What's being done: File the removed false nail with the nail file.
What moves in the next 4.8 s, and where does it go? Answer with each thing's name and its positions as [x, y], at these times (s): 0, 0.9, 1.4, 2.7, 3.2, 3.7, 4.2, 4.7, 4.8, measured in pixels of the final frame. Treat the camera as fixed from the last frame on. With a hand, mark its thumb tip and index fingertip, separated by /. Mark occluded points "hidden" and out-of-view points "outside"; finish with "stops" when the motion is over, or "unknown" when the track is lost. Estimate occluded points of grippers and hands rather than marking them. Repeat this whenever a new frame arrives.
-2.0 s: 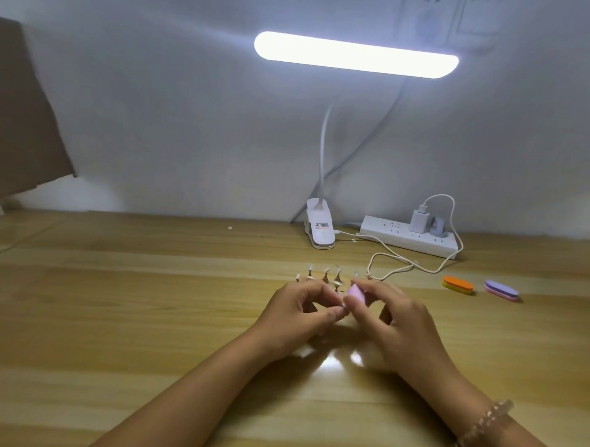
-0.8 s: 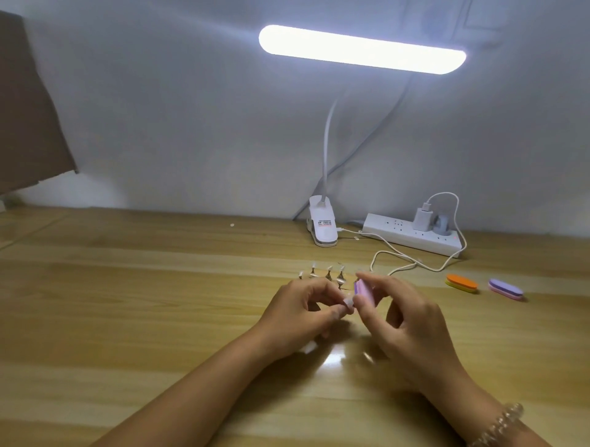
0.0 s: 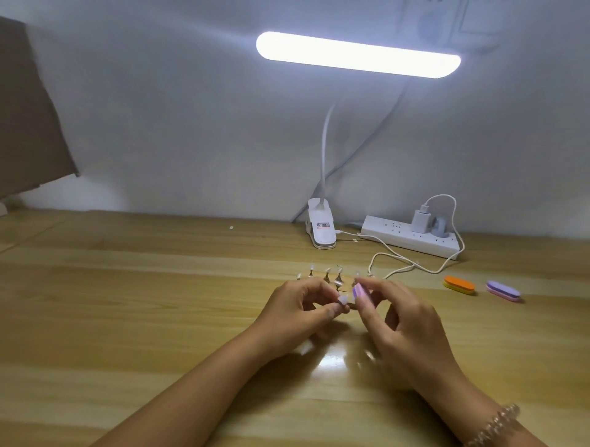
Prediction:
pink and purple nail buffer: [360, 292] [350, 306] [367, 285] [354, 307] [358, 293] [353, 304] [352, 304] [363, 291] [351, 303]
right hand: [357, 299]/[353, 280] [334, 324]/[349, 298] [356, 300]/[363, 278] [349, 312]/[354, 301] [352, 300]/[362, 289] [348, 307]/[358, 299] [345, 308]/[355, 301] [356, 292]/[365, 289] [344, 304]/[357, 301]

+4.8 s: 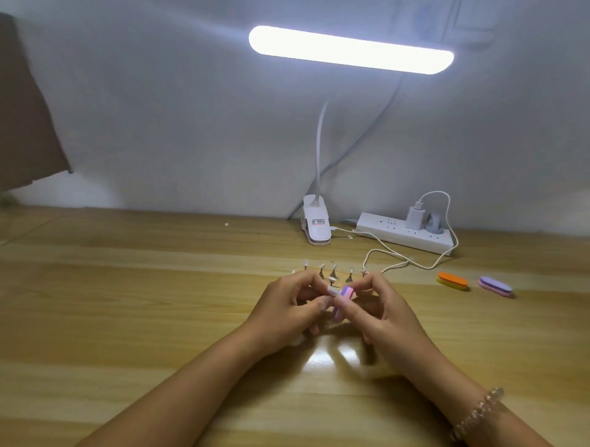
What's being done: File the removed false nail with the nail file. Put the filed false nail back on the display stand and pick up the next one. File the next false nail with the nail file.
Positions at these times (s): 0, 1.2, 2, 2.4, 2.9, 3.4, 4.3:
pink and purple nail buffer: [344, 299] [344, 299] [378, 299] [371, 303] [391, 294] [386, 296] [376, 302]
false nail on metal holder: [333, 292] [334, 292] [337, 294] [343, 294] [363, 286] [361, 291] hidden
false nail on metal holder: [332, 282] [332, 282] [332, 282] [332, 282] [332, 282] [342, 295] [342, 302]
left hand: [327, 298]/[325, 298] [326, 298]/[324, 297] [332, 299]/[339, 301] [337, 300]/[340, 288] [307, 293]/[300, 275] [312, 305]/[311, 294] [318, 288]/[306, 271]
right hand: [337, 299]/[350, 296] [340, 296]/[348, 295] [347, 291]/[367, 291] [337, 302]/[348, 291] [361, 290]/[368, 284] [353, 295]/[362, 281] [345, 296]/[349, 300]

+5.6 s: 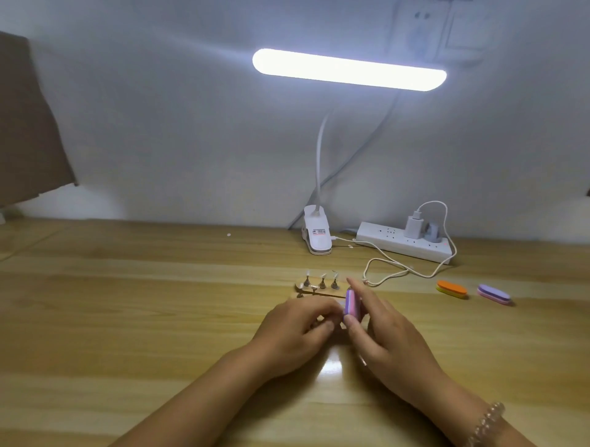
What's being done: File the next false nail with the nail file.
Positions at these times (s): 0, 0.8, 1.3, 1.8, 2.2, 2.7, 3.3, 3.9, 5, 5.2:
pink and purple nail buffer: [351, 304] [340, 314] [361, 295] [351, 304] [343, 310] [345, 309] [349, 304] [348, 306] [340, 322] [347, 309]
right hand: [343, 316]/[342, 270] [329, 327]/[329, 299] [354, 301]/[352, 289] [335, 317]/[350, 304] [330, 321]/[345, 312] [333, 319]/[350, 310] [348, 317]/[338, 287] [338, 321]/[343, 293] [328, 338]/[340, 316] [337, 325]/[341, 293]

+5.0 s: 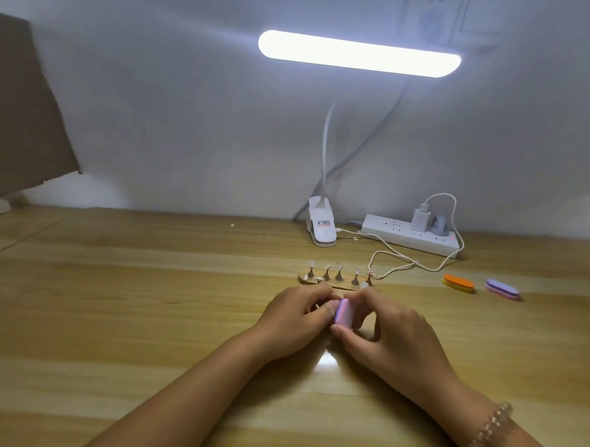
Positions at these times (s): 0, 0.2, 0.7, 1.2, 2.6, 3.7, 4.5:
pink and purple nail buffer: [344, 313] [352, 300] [356, 294] [351, 294] [357, 296] [347, 306] [352, 313]
right hand: [332, 329]/[344, 308] [341, 317]/[345, 285] [347, 309]/[349, 279] [352, 311]/[339, 277] [343, 318]/[360, 292] [336, 326]/[345, 298] [336, 334]/[352, 307]

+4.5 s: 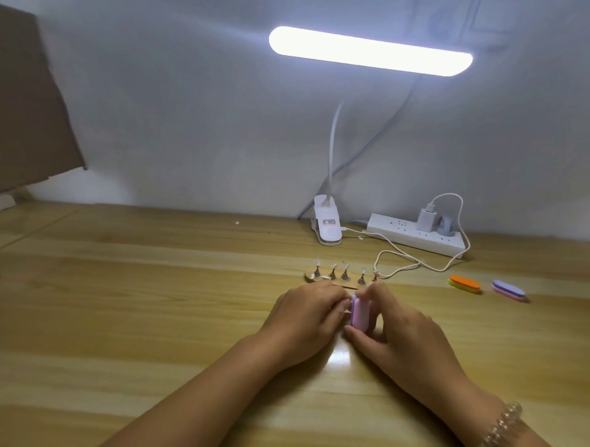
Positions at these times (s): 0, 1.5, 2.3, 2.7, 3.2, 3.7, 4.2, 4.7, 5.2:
pink and purple nail buffer: [360, 312] [364, 298] [358, 307] [363, 295] [362, 302] [386, 310] [394, 309] [377, 305] [362, 291]
right hand: [344, 334]/[360, 307] [352, 324]/[358, 290] [350, 331]/[350, 293] [352, 318]/[355, 281] [353, 325]/[357, 290] [360, 305]/[377, 301] [354, 309]/[373, 300] [367, 312]/[372, 280] [357, 300]/[348, 261]

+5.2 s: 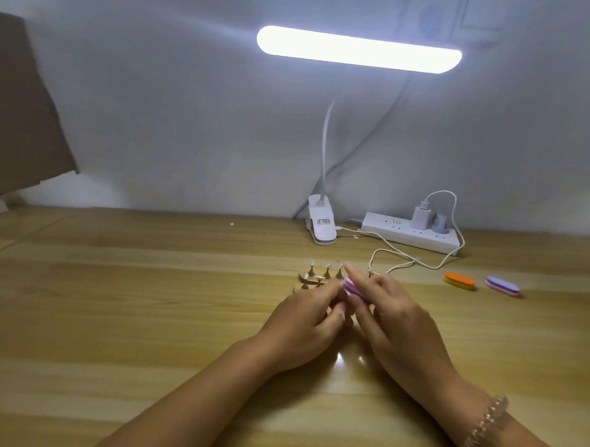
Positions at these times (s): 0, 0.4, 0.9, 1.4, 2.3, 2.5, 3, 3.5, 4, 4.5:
pink and purple nail buffer: [355, 290] [349, 295] [347, 310] [356, 299] [356, 297] [348, 303] [362, 292] [356, 294] [348, 311] [350, 300]
false nail on metal holder: hidden hidden hidden [344, 306] hidden hidden [343, 291] hidden hidden hidden
left hand: [346, 304]/[350, 306] [335, 292]/[343, 305] [338, 297]/[343, 309] [339, 302]/[350, 306] [339, 297]/[341, 306] [337, 298]/[341, 305] [335, 292]/[341, 300] [337, 297]/[342, 304] stops
right hand: [350, 299]/[341, 260] [343, 316]/[342, 283] [335, 330]/[360, 313] [342, 320]/[363, 304] [342, 317]/[363, 303] [338, 330]/[358, 308] [349, 316]/[365, 295] [344, 314]/[366, 302] [334, 333]/[367, 314] [340, 323]/[351, 297]

